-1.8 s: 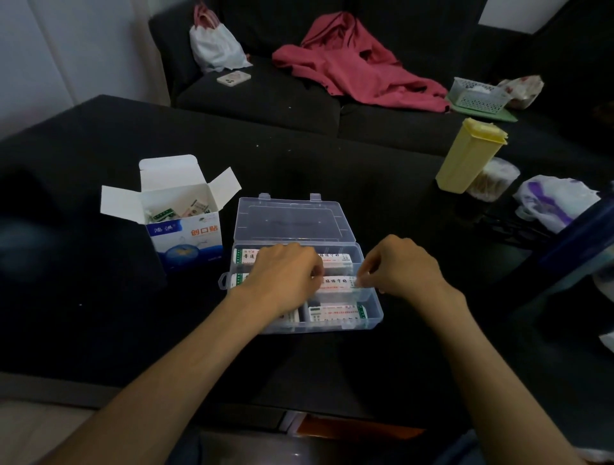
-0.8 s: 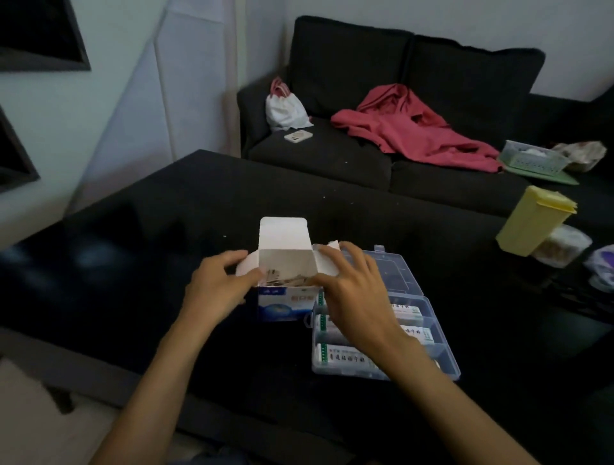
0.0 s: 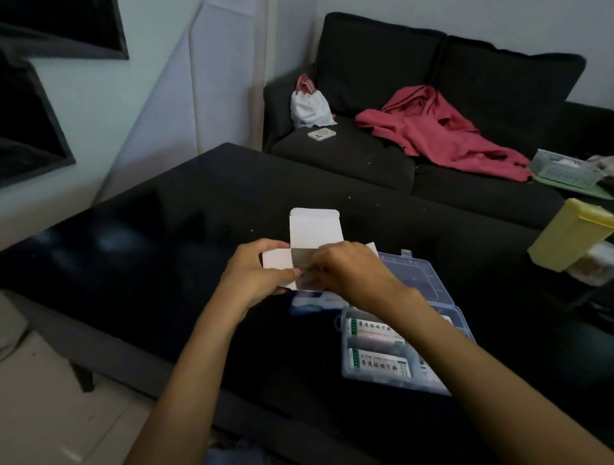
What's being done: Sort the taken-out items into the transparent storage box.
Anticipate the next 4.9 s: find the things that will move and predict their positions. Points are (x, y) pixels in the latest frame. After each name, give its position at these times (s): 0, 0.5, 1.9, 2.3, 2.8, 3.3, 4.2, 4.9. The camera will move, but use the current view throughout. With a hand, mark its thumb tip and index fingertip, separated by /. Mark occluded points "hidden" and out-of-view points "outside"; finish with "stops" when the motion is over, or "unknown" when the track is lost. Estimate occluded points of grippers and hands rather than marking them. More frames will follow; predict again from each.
small stack of green and white wrapped bandages: hidden (331, 235) (420, 312) (429, 319) (449, 293) (435, 310) (437, 320) (436, 320)
left hand: (298, 273)/(293, 246) (284, 239)/(255, 208) (418, 297)/(422, 302) (428, 319)/(428, 305) (446, 303)/(454, 275) (409, 288)/(429, 282) (424, 305)/(434, 295) (421, 296)/(432, 282)
right hand: (305, 271)/(303, 266) (346, 229)/(340, 230) (432, 295)/(433, 292) (442, 296)/(431, 282) (465, 291)/(461, 278) (453, 305)/(447, 295) (464, 285)/(460, 307) (454, 293)/(453, 289)

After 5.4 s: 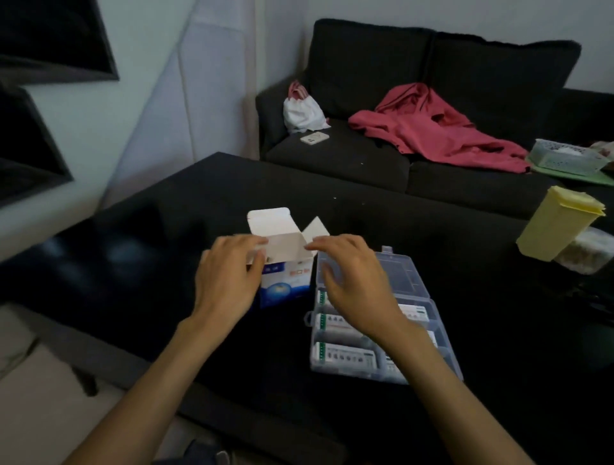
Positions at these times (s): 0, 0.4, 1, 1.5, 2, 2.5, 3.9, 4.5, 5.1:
blue and white cardboard bandage box: (282, 265) (286, 269) (276, 265) (273, 259) (274, 280) (281, 279) stops
small stack of green and white wrapped bandages: hidden hidden hidden hidden (257, 264) (289, 240) (427, 332) (438, 361) (426, 374)
left hand: (260, 246)/(264, 236) (257, 278)/(252, 256) (246, 267)/(249, 263) (252, 269)/(255, 264) (243, 258)/(234, 240) (230, 226)/(234, 234) (391, 325)/(401, 304) (417, 348)/(418, 337) (403, 356)/(411, 343)
right hand: (319, 263)/(307, 239) (311, 310)/(300, 296) (278, 269)/(276, 266) (261, 260)/(268, 266) (280, 251)/(277, 255) (319, 232)/(310, 240) (417, 332)/(428, 277) (428, 354)/(419, 343) (413, 361)/(412, 356)

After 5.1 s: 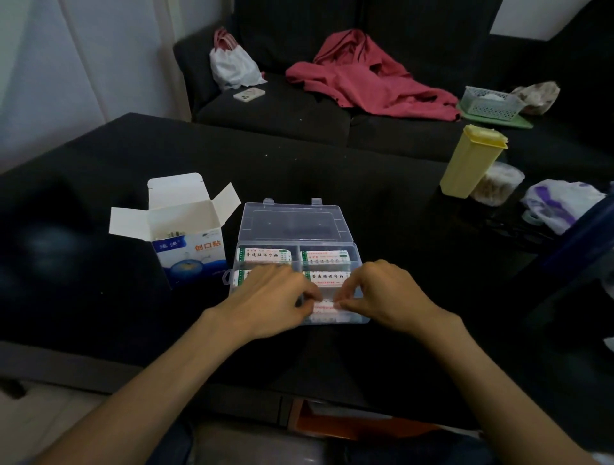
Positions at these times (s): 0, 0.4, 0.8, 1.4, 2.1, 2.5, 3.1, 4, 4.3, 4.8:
blue and white cardboard bandage box: (186, 241) (186, 241) (186, 241) (186, 241) (186, 241) (185, 221) (188, 237) (175, 233) (177, 240) (184, 240)
small stack of green and white wrapped bandages: (327, 310) (335, 308) (334, 309) (330, 309) (291, 310) stops
bunch of green and white wrapped bandages: hidden hidden hidden hidden hidden hidden hidden hidden (172, 218) (216, 198)
left hand: (319, 299)/(329, 286) (320, 297)/(326, 292) (319, 296)/(332, 288) (319, 298)/(326, 287) (148, 208)/(120, 177) (140, 241)/(134, 214) (155, 218)/(159, 218) (147, 215)/(153, 217) (139, 210)/(144, 212) (122, 192)/(100, 168)
right hand: (331, 302)/(331, 298) (355, 294)/(360, 293) (356, 302)/(364, 294) (344, 302)/(346, 294) (238, 231)/(235, 196) (207, 262)/(194, 245) (187, 263)/(182, 256) (172, 237)/(162, 224) (182, 212)/(185, 208) (216, 206)/(214, 202)

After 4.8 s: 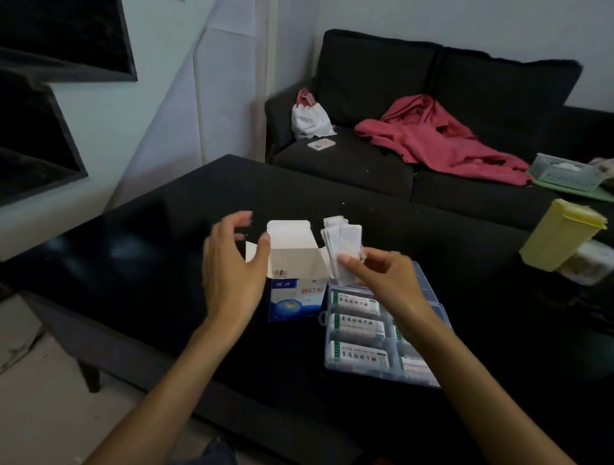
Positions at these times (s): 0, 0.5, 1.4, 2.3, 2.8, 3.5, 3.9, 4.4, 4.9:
bunch of green and white wrapped bandages: (342, 249) (364, 296) (382, 304) (403, 317) (407, 294) (392, 293) (379, 288) stops
a few green and white wrapped bandages: hidden hidden hidden hidden hidden (420, 291) (448, 333) (424, 362) (419, 365)
left hand: (268, 234)/(254, 212) (372, 298)/(373, 297) (379, 297)/(381, 287) (404, 311)/(404, 300) (406, 296)/(393, 269) (404, 294)/(395, 289) (380, 282)/(379, 282) stops
right hand: (341, 256)/(340, 252) (382, 312)/(377, 294) (437, 358)/(436, 353) (406, 312)/(401, 299) (417, 296)/(410, 297) (415, 295)/(405, 300) (452, 328)/(442, 323) (426, 353)/(410, 349) (422, 356)/(420, 351)

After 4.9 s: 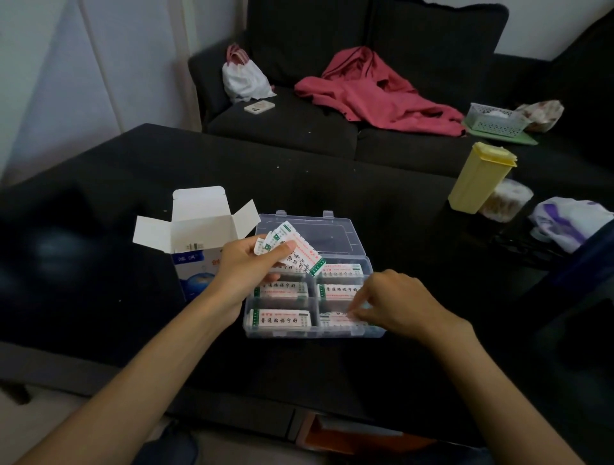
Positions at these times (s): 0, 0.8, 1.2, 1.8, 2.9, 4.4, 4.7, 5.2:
bunch of green and white wrapped bandages: (293, 248) (300, 253) (323, 264) (336, 261) (346, 320) stops
left hand: (293, 242)/(291, 243) (300, 245)/(299, 244) (329, 258)/(326, 252) (327, 258)/(332, 252) (332, 308)/(340, 300) (339, 314)/(344, 304) (338, 311)/(342, 299) (254, 225)/(255, 216)
right hand: (344, 310)/(344, 306) (361, 313)/(376, 306) (330, 272)/(332, 263) (341, 264)/(335, 261) (349, 309)/(346, 301) (360, 306)/(362, 301) (356, 320)/(356, 308) (321, 237)/(322, 233)

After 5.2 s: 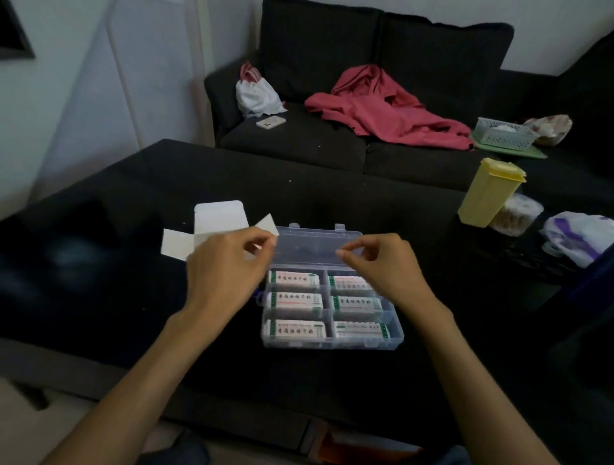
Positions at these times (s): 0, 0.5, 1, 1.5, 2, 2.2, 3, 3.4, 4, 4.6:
blue and white cardboard bandage box: (217, 235) (218, 265) (211, 264) (217, 265) (218, 260) (220, 260) (213, 271) (205, 257) stops
bunch of green and white wrapped bandages: hidden hidden hidden hidden hidden hidden (214, 241) (245, 231) (282, 256) (298, 284)
left hand: (274, 239)/(275, 230) (193, 269)/(172, 223) (183, 243)/(182, 229) (191, 250)/(192, 245) (187, 246)/(189, 241) (190, 247)/(192, 242) (179, 249)/(181, 236) (172, 213)/(170, 198) (273, 252)/(282, 254) (301, 277)/(312, 261)
right hand: (336, 251)/(337, 247) (265, 273)/(255, 259) (259, 296)/(248, 283) (218, 289)/(217, 273) (216, 291)/(222, 282) (209, 289)/(220, 300) (217, 243)/(215, 222) (250, 237)/(249, 223) (295, 259)/(281, 268) (309, 286)/(297, 299)

